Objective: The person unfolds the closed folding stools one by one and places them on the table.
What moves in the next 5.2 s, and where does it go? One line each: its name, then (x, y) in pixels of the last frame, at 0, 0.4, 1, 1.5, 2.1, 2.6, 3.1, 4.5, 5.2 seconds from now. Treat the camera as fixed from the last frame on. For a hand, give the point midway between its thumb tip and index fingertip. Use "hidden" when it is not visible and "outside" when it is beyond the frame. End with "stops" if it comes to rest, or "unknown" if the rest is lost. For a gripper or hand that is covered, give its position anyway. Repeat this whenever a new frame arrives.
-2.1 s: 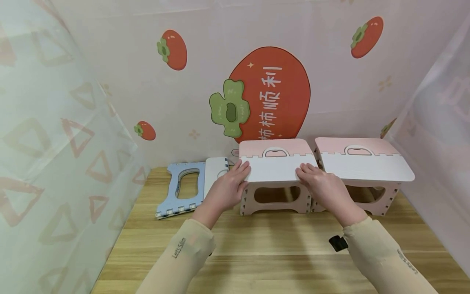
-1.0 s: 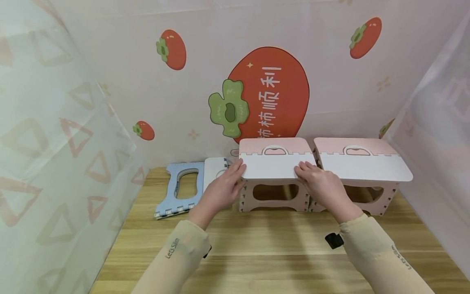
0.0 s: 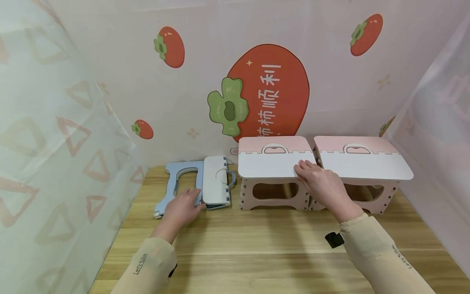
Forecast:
blue and white folding stool: (195, 185) (195, 185) (194, 186) (192, 192) (190, 201) (190, 205) (190, 210) stops
left hand: (198, 199) (190, 208) (188, 207) (184, 215) (181, 225) (180, 229) (180, 232) (179, 238) (180, 237)
right hand: (293, 174) (293, 174) (293, 174) (293, 174) (295, 174) (279, 192) (260, 207) (240, 222) (231, 223)

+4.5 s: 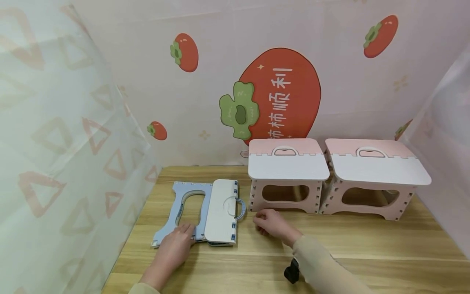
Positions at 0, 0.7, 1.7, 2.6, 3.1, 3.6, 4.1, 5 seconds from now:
blue and white folding stool: (201, 212) (201, 212) (201, 213) (201, 213) (201, 211) (205, 208) (209, 205) (212, 201)
right hand: (249, 223) (241, 223) (237, 222) (238, 220) (237, 216) (237, 209) (235, 202) (230, 196)

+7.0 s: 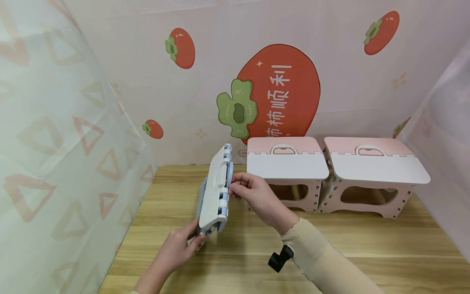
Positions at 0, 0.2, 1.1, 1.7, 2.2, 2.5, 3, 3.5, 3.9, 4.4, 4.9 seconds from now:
left hand: (202, 228) (204, 229) (210, 229) (216, 232) stops
right hand: (225, 185) (225, 183) (224, 179) (222, 180) (217, 180) (217, 181) (221, 186) (232, 205) (232, 216) (229, 224) (226, 227)

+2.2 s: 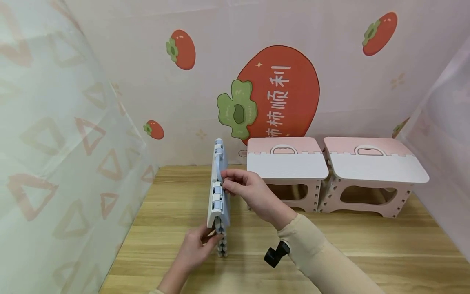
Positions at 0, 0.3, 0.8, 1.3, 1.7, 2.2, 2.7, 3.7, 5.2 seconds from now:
right hand: (218, 180) (217, 180) (222, 185) (232, 204) (232, 216) (229, 223) (227, 226) (221, 233) (219, 229)

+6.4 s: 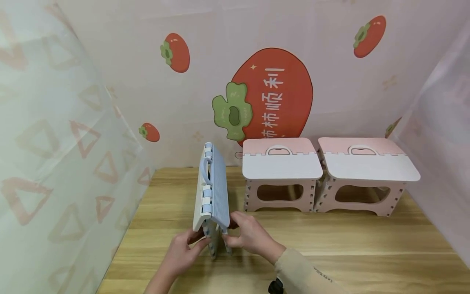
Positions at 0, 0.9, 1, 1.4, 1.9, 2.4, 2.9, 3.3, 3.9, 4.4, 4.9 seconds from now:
left hand: (206, 237) (198, 235) (198, 235) (195, 235) (192, 234) (190, 235) (189, 234) (187, 234) (185, 233) stops

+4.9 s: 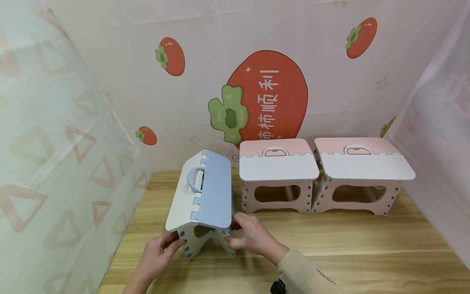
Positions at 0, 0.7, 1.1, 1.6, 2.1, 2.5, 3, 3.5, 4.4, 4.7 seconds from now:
left hand: (180, 236) (177, 236) (154, 217) (164, 195) (182, 192) (182, 192) (182, 194) (182, 197) stops
right hand: (224, 234) (224, 231) (231, 215) (221, 201) (210, 195) stops

